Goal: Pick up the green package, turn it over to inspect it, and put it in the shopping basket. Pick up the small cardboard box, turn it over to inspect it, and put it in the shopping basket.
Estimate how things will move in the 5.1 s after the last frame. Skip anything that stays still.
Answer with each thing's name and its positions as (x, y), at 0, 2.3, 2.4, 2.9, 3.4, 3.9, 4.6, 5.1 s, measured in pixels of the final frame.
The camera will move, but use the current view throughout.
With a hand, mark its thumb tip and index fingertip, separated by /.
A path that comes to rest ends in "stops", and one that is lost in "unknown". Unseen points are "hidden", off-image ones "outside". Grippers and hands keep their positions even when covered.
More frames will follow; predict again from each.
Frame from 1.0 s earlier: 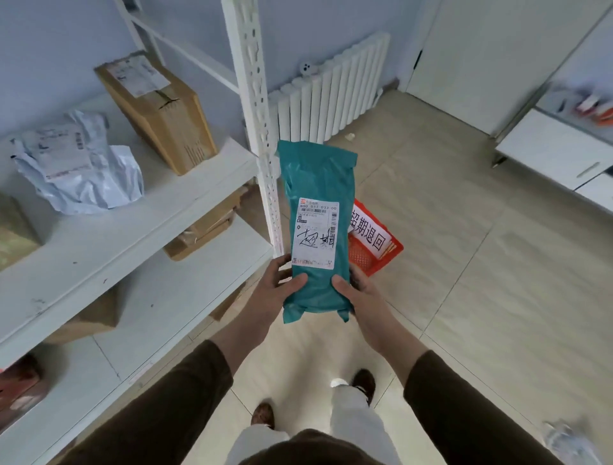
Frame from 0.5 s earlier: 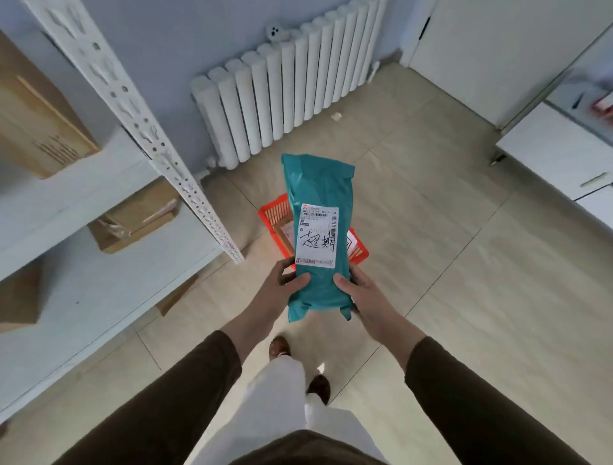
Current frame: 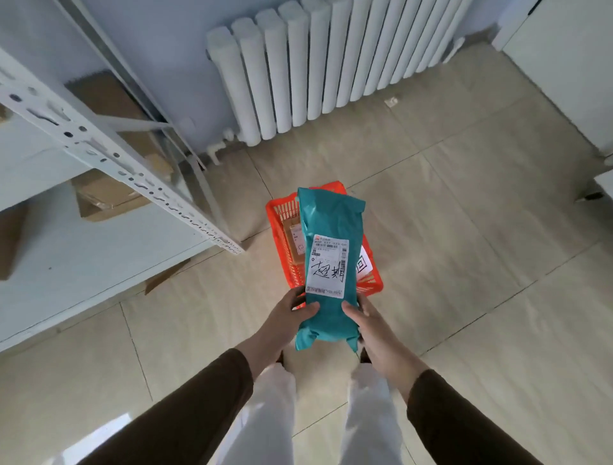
long green package with handwritten label: (329, 267) (310, 274) stops
left hand: (318, 303)/(313, 286) (311, 300)/(294, 285) (315, 300)/(301, 284) (331, 308)/(316, 291) (329, 316)/(323, 301) (262, 316)/(239, 294) unknown
right hand: (337, 301)/(339, 289) (324, 294)/(320, 279) (321, 291)/(318, 281) (335, 313)/(334, 305) (341, 315)/(341, 306) (276, 292)/(270, 274) unknown

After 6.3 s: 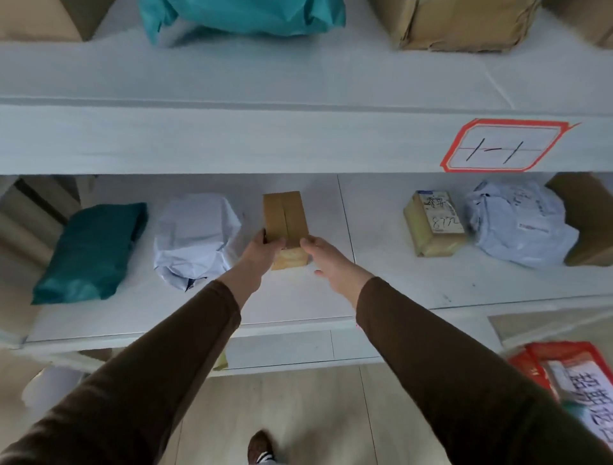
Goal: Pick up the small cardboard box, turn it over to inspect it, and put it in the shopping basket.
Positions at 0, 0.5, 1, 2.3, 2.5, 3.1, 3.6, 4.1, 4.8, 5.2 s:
small brown cardboard box: (285, 228) (359, 305) (448, 420) (391, 445) (386, 464) (457, 401) (564, 411) outside outside outside
left hand: (284, 242)/(281, 235) (333, 310)/(336, 304) (380, 452)/(402, 420) outside/(387, 450) outside/(380, 449) (443, 434)/(400, 370) (543, 423)/(492, 372) outside outside outside
right hand: (302, 239)/(304, 239) (392, 311)/(378, 305) (539, 420)/(451, 422) outside/(472, 418) outside/(446, 421) (492, 442)/(467, 393) (586, 448)/(554, 417) outside outside outside

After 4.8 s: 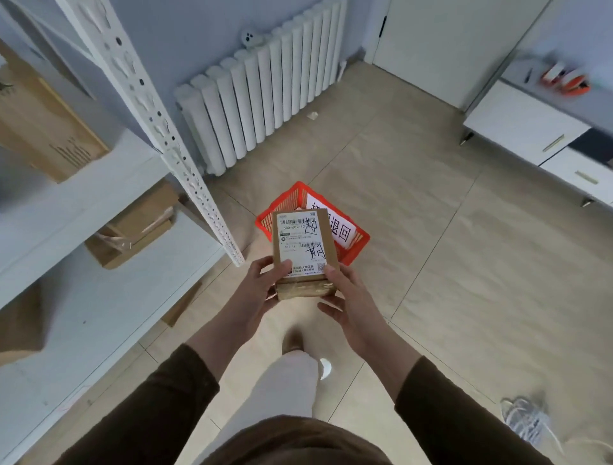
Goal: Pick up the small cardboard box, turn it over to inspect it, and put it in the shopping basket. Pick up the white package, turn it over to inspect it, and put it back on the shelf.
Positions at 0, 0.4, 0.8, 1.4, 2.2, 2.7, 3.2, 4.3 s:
small brown cardboard box: (305, 252) (346, 207) (361, 213) (339, 234) (331, 244) stops
left hand: (293, 263)/(283, 259) (338, 221)/(328, 216) (363, 224)/(355, 226) (335, 241)/(338, 242) (336, 256)/(323, 253) (338, 249)/(328, 249) (304, 211)/(295, 212) unknown
right hand: (325, 267)/(328, 262) (363, 219)/(363, 219) (374, 208)/(372, 220) (348, 230)/(344, 235) (344, 244)/(340, 245) (341, 239)/(337, 240) (317, 183)/(314, 191) unknown

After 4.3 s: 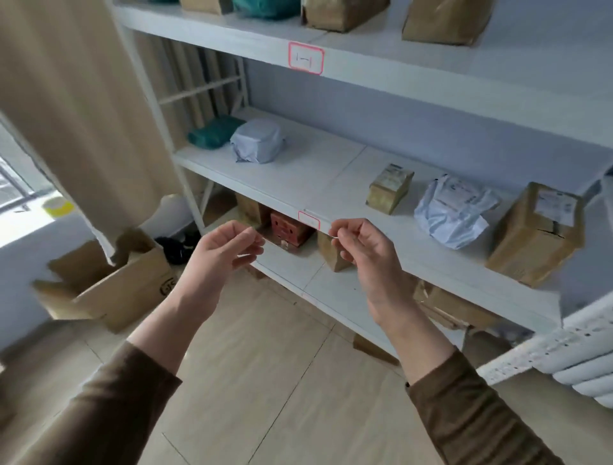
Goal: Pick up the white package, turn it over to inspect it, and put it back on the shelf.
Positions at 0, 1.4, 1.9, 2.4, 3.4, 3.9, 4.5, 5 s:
white plastic package: (257, 141) (238, 117) (226, 135) (151, 133) (114, 132) (98, 133) (131, 136) (195, 122)
left hand: (252, 231)/(258, 243) (229, 123)/(235, 124) (234, 136)/(235, 147) (161, 137)/(178, 143) (131, 172)/(134, 123) (135, 152)/(136, 139) (150, 155)/(163, 152) (202, 145)/(211, 147)
right hand: (341, 233)/(332, 230) (254, 128)/(268, 135) (243, 141)/(249, 150) (179, 149)/(194, 151) (156, 168)/(165, 157) (140, 142)/(156, 152) (159, 163)/(187, 168) (221, 144)/(224, 151)

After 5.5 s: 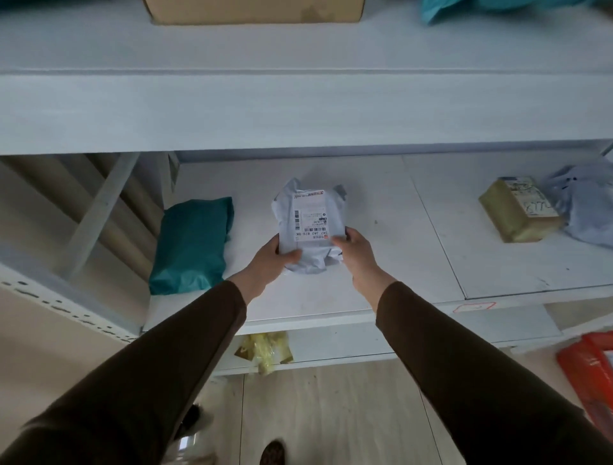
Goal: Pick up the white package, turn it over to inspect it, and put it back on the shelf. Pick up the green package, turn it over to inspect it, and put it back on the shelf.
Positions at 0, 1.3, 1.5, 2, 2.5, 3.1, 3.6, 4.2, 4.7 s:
green plastic package: (192, 245) (220, 273) (260, 313) outside outside (380, 445) (283, 377) (211, 253) (212, 241)
left hand: (302, 256)/(301, 240) (205, 299)/(170, 278) (231, 354)/(236, 319) outside outside outside/(313, 448) (277, 431)/(254, 382) (198, 288)/(183, 250) (204, 271)/(183, 248)
right hand: (335, 243)/(332, 238) (235, 291)/(245, 275) (298, 351)/(298, 317) outside outside/(437, 456) outside/(414, 444) (325, 423)/(325, 377) (233, 290)/(239, 251) (227, 269)/(253, 248)

